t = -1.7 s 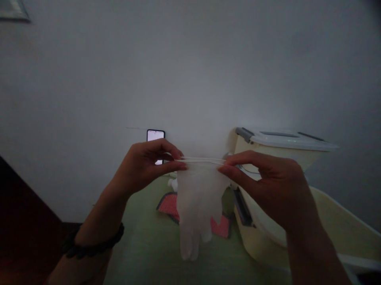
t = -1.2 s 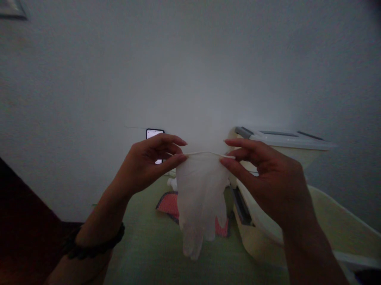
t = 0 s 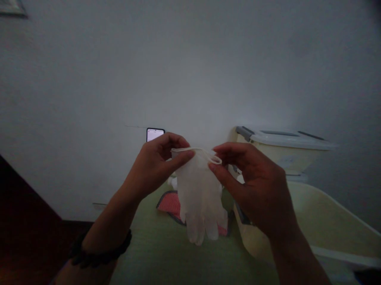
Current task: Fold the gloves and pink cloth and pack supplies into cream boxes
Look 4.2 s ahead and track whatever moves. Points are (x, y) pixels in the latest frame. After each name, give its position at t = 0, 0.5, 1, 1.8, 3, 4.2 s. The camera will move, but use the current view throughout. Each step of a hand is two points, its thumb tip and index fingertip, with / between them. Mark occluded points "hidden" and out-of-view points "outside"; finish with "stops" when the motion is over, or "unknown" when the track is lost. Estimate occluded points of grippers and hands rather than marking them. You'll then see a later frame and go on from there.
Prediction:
white latex glove: (200, 194) (184, 196) (194, 198) (195, 197) (193, 202) (194, 205)
left hand: (193, 155)/(189, 150) (204, 159)/(197, 148) (203, 157)/(196, 147) (199, 163)/(203, 148) (190, 168)/(194, 166) (198, 182)/(202, 175)
right hand: (215, 167)/(215, 152) (211, 170)/(207, 155) (211, 165)/(207, 162) (209, 168)/(217, 163) (219, 183)/(213, 171) (216, 180)/(212, 178)

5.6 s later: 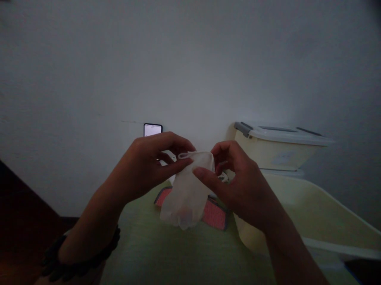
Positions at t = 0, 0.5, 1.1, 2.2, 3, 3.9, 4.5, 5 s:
white latex glove: (188, 192) (190, 185) (177, 185) (182, 186) (187, 180) (194, 187) (193, 184) (196, 188)
left hand: (190, 161)/(192, 154) (183, 159)/(183, 150) (167, 148)/(164, 144) (177, 152)/(184, 152) (179, 148)/(182, 140) (185, 148)/(183, 145) (181, 149)/(181, 144) (196, 160)/(194, 150)
right hand: (198, 170)/(211, 159) (220, 161)/(225, 157) (227, 156)/(232, 159) (220, 179)/(213, 179) (220, 162)/(227, 164) (222, 157)/(232, 150) (221, 157)/(223, 153) (215, 162)/(215, 152)

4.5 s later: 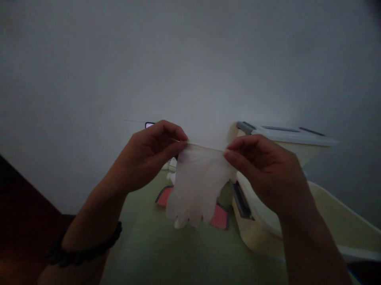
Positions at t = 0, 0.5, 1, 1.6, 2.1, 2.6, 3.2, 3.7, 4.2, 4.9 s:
white latex glove: (198, 182) (201, 186) (199, 188) (190, 191) (192, 190) (194, 194) (201, 193) (198, 192) (217, 183) (222, 184)
left hand: (185, 147)/(185, 142) (201, 158)/(198, 148) (197, 159)/(200, 155) (198, 151)/(194, 151) (206, 158)/(205, 154) (205, 163)/(204, 151) (198, 165)/(209, 154) (206, 165)/(210, 149) (215, 174)/(211, 161) (216, 174)/(221, 161)
right hand: (226, 155)/(228, 151) (220, 160)/(220, 150) (219, 159)/(216, 152) (209, 171)/(206, 161) (212, 164)/(209, 161) (208, 170)/(206, 167) (213, 163)/(216, 161) (211, 164)/(216, 160) (243, 141)/(248, 149) (247, 139)/(253, 147)

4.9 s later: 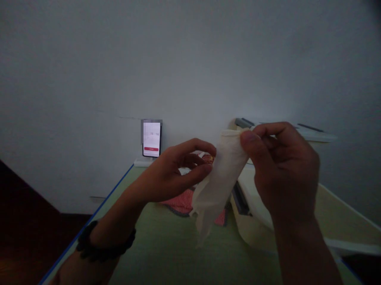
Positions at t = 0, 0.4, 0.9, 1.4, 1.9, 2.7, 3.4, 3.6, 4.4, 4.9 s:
white latex glove: (218, 181) (218, 178) (222, 173) (220, 180) (228, 169) (223, 166) (221, 166) (222, 164) (215, 188) (220, 185)
left hand: (212, 172)/(217, 158) (212, 169)/(219, 165) (212, 185)/(205, 195) (206, 198)/(209, 203) (208, 187)/(202, 193) (203, 188)/(196, 190) (198, 185)/(192, 181) (193, 191)/(191, 188) (206, 208)/(224, 171) (212, 196)/(218, 191)
right hand: (244, 135)/(249, 144) (244, 135)/(250, 143) (259, 127)/(265, 137) (263, 126)/(268, 132) (267, 123)/(272, 132) (265, 125)/(271, 133) (263, 126)/(270, 134) (265, 124)/(271, 134) (230, 145)/(236, 153) (253, 128)/(258, 137)

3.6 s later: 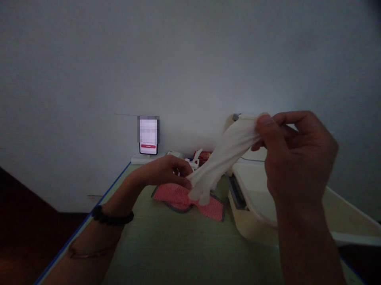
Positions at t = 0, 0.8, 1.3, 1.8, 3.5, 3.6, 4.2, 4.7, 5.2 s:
white latex glove: (220, 160) (213, 184) (217, 181) (205, 203) (182, 227) (180, 221) (178, 219) (180, 216) (180, 222)
left hand: (191, 188)/(189, 184) (203, 203)/(222, 167) (210, 192)/(215, 187) (212, 225)/(218, 210) (187, 216)/(192, 208) (185, 208)/(189, 194) (178, 202)/(186, 194) (182, 204)/(188, 202) (184, 207)/(190, 204)
right hand: (264, 118)/(269, 128) (227, 139)/(234, 148) (251, 122)/(256, 131) (210, 145)/(217, 149) (173, 172)/(180, 174) (170, 178)/(178, 179) (186, 251)/(188, 245) (190, 254)/(189, 251) (191, 265)/(190, 263)

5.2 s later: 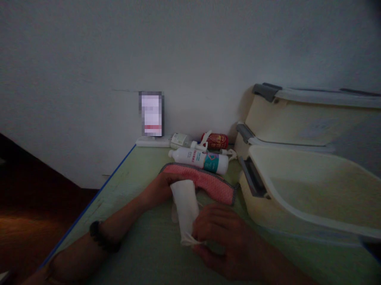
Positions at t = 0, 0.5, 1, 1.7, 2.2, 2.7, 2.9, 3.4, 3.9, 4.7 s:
white latex glove: (186, 206) (188, 203) (192, 217) (193, 213) (193, 215) (221, 167) (227, 145) (225, 143) (220, 141) (204, 143)
left hand: (190, 190)/(197, 188) (188, 190)/(194, 185) (199, 196)/(204, 190) (198, 194)/(202, 192) (199, 197)/(203, 193) (203, 161)/(219, 155) (202, 130)/(213, 126) (206, 147)/(213, 133) (196, 103)/(182, 101) (202, 110)/(200, 112)
right hand: (198, 249)/(197, 247) (199, 243)/(193, 228) (201, 212)/(198, 197) (212, 198)/(205, 186) (205, 202)/(203, 195) (239, 128)/(228, 140) (248, 85)/(237, 113) (247, 94)/(233, 109) (245, 95)/(222, 112) (226, 115)/(213, 106)

